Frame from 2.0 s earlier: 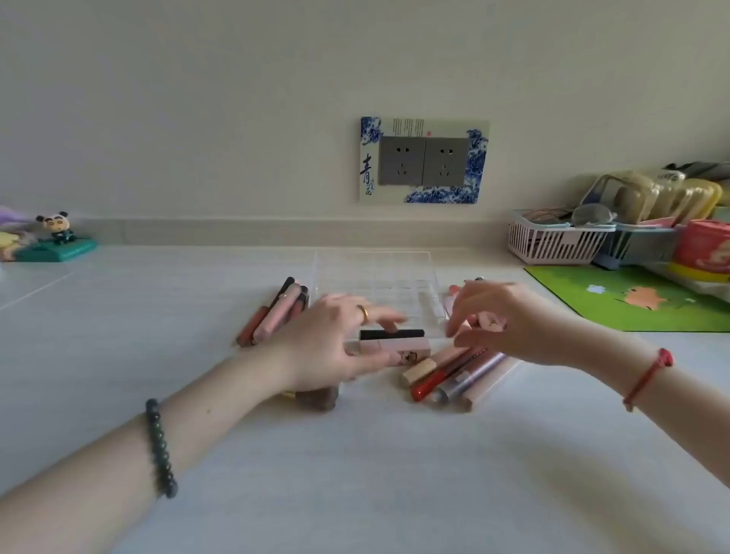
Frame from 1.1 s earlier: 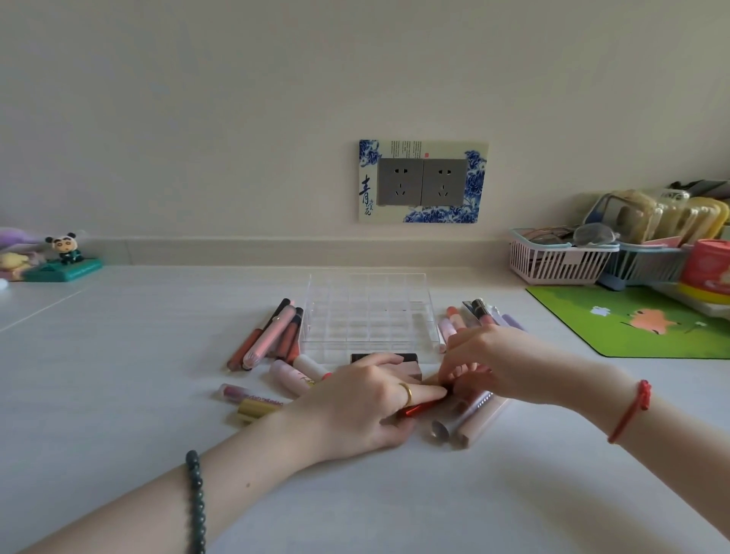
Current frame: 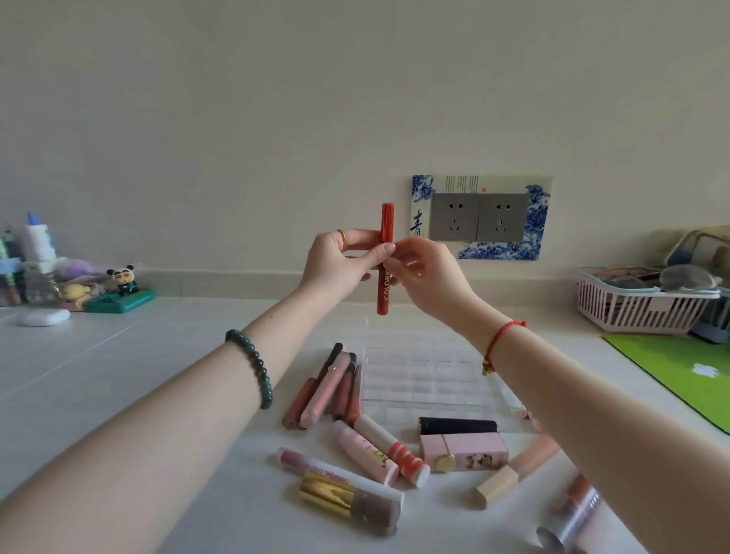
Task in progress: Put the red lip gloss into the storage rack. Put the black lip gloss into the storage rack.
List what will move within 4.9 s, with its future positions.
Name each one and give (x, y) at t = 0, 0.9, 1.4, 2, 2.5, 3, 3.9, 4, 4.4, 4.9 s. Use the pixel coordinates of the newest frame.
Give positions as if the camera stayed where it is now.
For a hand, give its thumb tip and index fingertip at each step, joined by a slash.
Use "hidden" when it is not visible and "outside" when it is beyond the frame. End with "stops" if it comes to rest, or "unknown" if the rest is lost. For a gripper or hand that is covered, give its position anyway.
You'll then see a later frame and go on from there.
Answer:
red lip gloss: (386, 259) (369, 306) (365, 309) (361, 324) stops
black Colorkey lip gloss: (328, 364) (328, 364) (328, 364) (328, 364) (317, 378) (313, 380) (379, 313) (387, 304) (398, 276) (399, 300)
left hand: (396, 241)/(392, 234) (383, 294)/(381, 286) (379, 297)/(373, 289) (332, 346)/(326, 345) (340, 346)/(323, 366) (336, 339)/(315, 355) (373, 262)/(378, 270) (385, 276)/(381, 278) (404, 270)/(402, 265) (396, 301)/(393, 290)
right hand: (384, 256)/(383, 255) (374, 308)/(375, 299) (374, 309)/(382, 289) (393, 323)/(397, 312) (402, 329)/(402, 323) (406, 329)/(402, 326) (373, 326)/(372, 316) (377, 317)/(379, 311) (399, 285)/(394, 278) (398, 307)/(398, 301)

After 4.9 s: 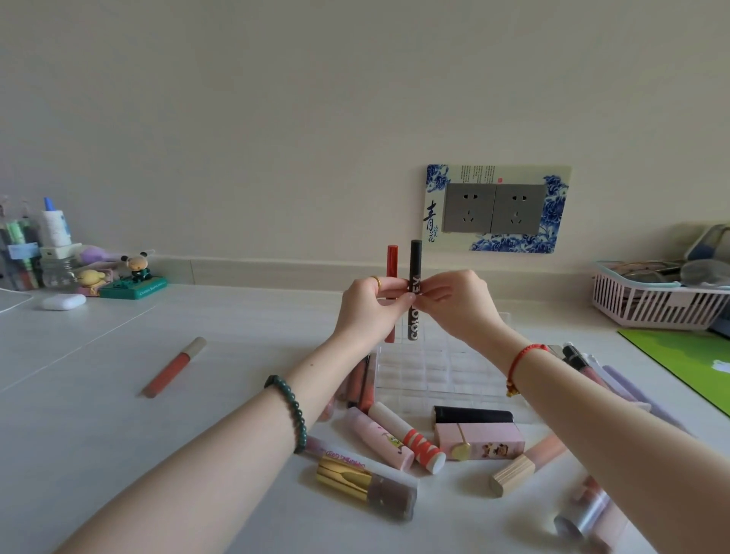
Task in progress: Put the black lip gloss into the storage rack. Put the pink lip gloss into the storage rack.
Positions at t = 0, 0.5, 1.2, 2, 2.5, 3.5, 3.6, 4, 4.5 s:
pink lip gloss with bear charm: (345, 371) (345, 371) (345, 371) (345, 371) (345, 371) (348, 363) (347, 359) (342, 305) (420, 294)
left hand: (411, 291)/(407, 279) (414, 299)/(406, 285) (415, 303)/(408, 286) (394, 298)/(394, 289) (338, 320)/(337, 318) (362, 326)/(353, 339) (360, 317)/(346, 327) (346, 261)/(337, 262) (436, 248)/(422, 241)
right hand: (412, 297)/(412, 291) (411, 302)/(413, 301) (413, 302)/(414, 302) (420, 299)/(426, 292) (435, 324)/(436, 318) (439, 343)/(431, 343) (439, 339)/(430, 342) (422, 326)/(413, 321) (412, 300)/(414, 287)

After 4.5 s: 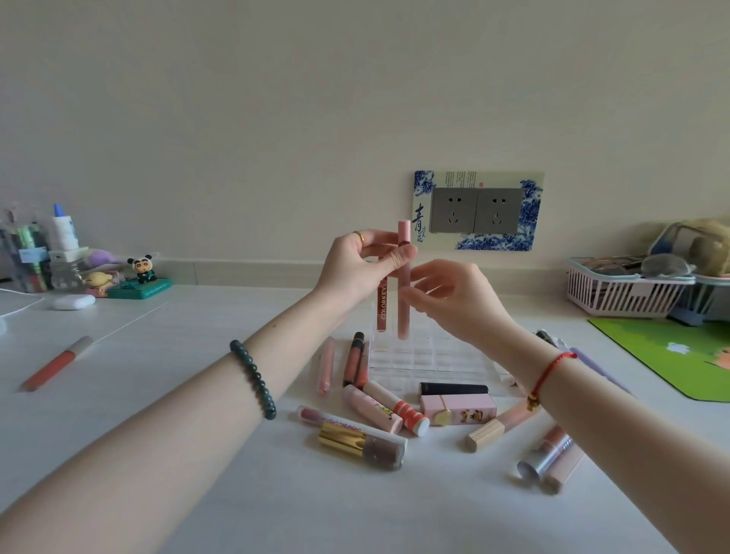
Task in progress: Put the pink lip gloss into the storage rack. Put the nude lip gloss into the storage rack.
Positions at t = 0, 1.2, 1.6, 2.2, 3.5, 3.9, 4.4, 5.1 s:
pink lip gloss with bear charm: (404, 280) (428, 271) (422, 288) stops
nude lip gloss with beige cap: (502, 424) (502, 424) (502, 424) (502, 424) (502, 424) (502, 424) (511, 420) (515, 407)
left hand: (418, 243)/(406, 237) (421, 284)/(432, 273) (420, 298)/(424, 285) (420, 301)/(425, 290) (417, 300)/(419, 289) (418, 301)/(420, 287) (520, 439)/(489, 412) (502, 407)/(484, 401)
right hand: (399, 289)/(401, 278) (427, 277)/(424, 270) (422, 294)/(418, 287) (422, 295)/(420, 290) (421, 296)/(422, 291) (432, 294)/(436, 284) (506, 394)/(497, 387) (506, 407)/(506, 404)

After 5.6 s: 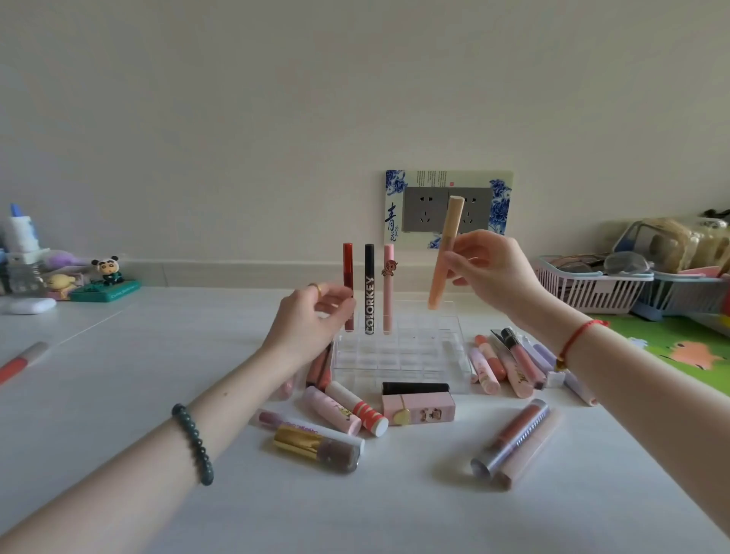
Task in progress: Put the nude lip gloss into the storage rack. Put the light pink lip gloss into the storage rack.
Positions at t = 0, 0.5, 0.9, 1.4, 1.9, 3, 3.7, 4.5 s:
nude lip gloss with beige cap: (446, 252) (413, 275) (410, 289) stops
light pink lip gloss: (529, 448) (529, 448) (529, 448) (529, 448) (529, 448) (534, 455) (501, 336) (450, 270)
left hand: (352, 298)/(355, 292) (341, 343)/(336, 320) (336, 349)/(336, 324) (337, 350)/(336, 323) (337, 353)/(337, 330) (522, 459)/(526, 430) (504, 319)/(501, 311) (419, 274)/(425, 264)
right hand: (442, 255)/(443, 250) (410, 273)/(412, 269) (408, 287)/(411, 281) (408, 290)/(411, 284) (444, 291)/(441, 275) (527, 453)/(518, 437) (489, 335)/(488, 334) (444, 291)/(444, 284)

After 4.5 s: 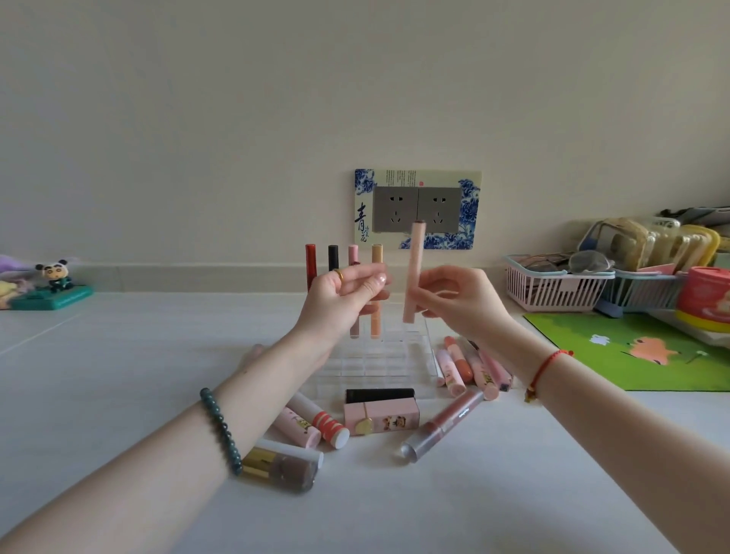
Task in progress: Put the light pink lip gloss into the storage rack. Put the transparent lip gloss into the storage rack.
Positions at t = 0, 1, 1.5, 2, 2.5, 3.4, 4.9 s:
light pink lip gloss: (414, 272) (392, 296) stops
translucent lip gloss with figurine cap: (504, 362) (504, 362) (504, 362) (504, 362) (504, 362) (513, 338) (416, 288)
left hand: (382, 276)/(389, 265) (292, 331)/(301, 324) (294, 332)/(301, 327) (299, 337)/(301, 327) (298, 350)/(301, 333) stops
right hand: (408, 293)/(409, 286) (389, 306)/(391, 304) (390, 306)/(394, 304) (430, 284)/(429, 273) (500, 342)/(499, 341) (499, 326)/(515, 351) (405, 294)/(410, 283)

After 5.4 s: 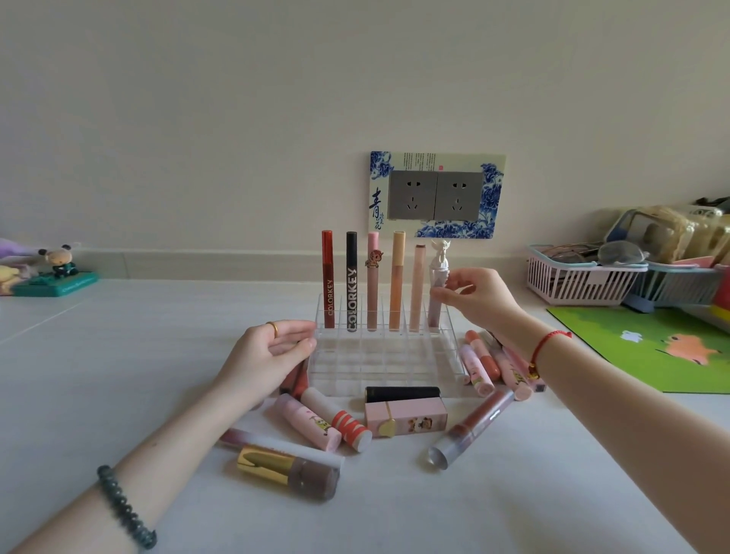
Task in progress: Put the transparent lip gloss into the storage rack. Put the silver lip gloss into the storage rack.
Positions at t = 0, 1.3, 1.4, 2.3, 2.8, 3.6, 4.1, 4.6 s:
silver lip gloss: hidden hidden hidden (516, 316) (492, 280) (322, 268) (325, 287) (324, 302)
left hand: (315, 340)/(320, 322) (315, 340)/(320, 323) (314, 340)/(320, 323) (314, 341)/(320, 325) (318, 312)/(321, 300) (332, 262)/(329, 253) (333, 282)/(327, 276) (330, 304)/(327, 291)
right hand: (428, 289)/(440, 292) (483, 329)/(501, 332) (487, 329)/(504, 331) (511, 280)/(511, 286) (490, 244)/(493, 239) (321, 253)/(329, 242) (325, 277)/(330, 268) (324, 292)/(330, 283)

